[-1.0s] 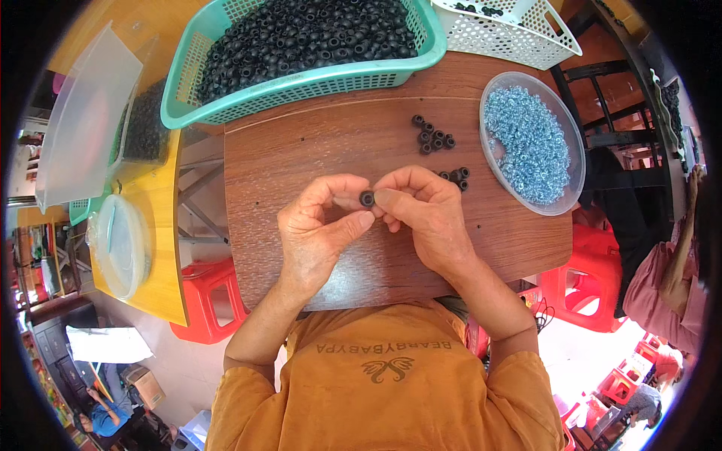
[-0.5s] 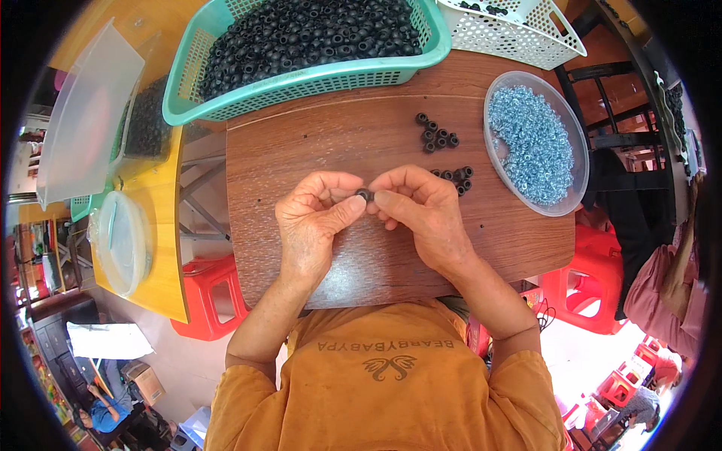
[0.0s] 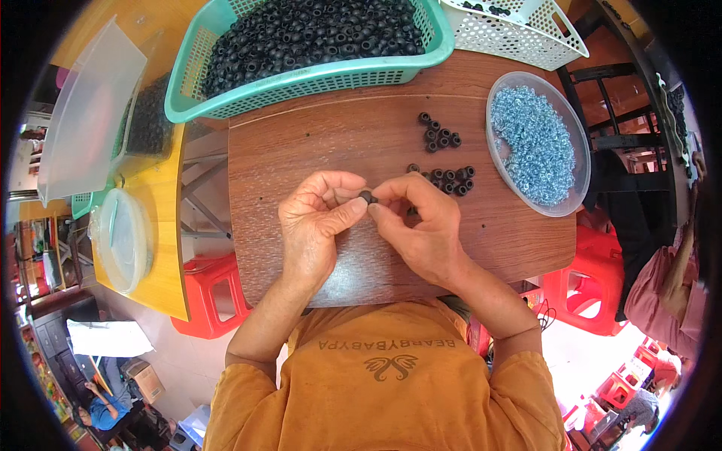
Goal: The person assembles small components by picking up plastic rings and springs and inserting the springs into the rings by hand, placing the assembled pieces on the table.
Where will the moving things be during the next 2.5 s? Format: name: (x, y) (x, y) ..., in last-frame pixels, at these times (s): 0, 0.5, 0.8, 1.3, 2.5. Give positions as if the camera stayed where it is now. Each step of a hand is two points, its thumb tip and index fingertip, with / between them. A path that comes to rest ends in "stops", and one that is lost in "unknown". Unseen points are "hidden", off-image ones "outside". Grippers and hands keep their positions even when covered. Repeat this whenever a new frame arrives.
small black plastic ring: (365, 197) (366, 209) (352, 206) (360, 219) hidden
left hand: (363, 202)/(356, 185) (355, 207)/(353, 192) (340, 208)/(342, 193) (351, 218)/(347, 205) (201, 195)/(208, 187)
right hand: (375, 214)/(381, 196) (376, 216)/(375, 210) (377, 220)/(375, 209) (373, 226)/(373, 217) (393, 242)/(395, 236)

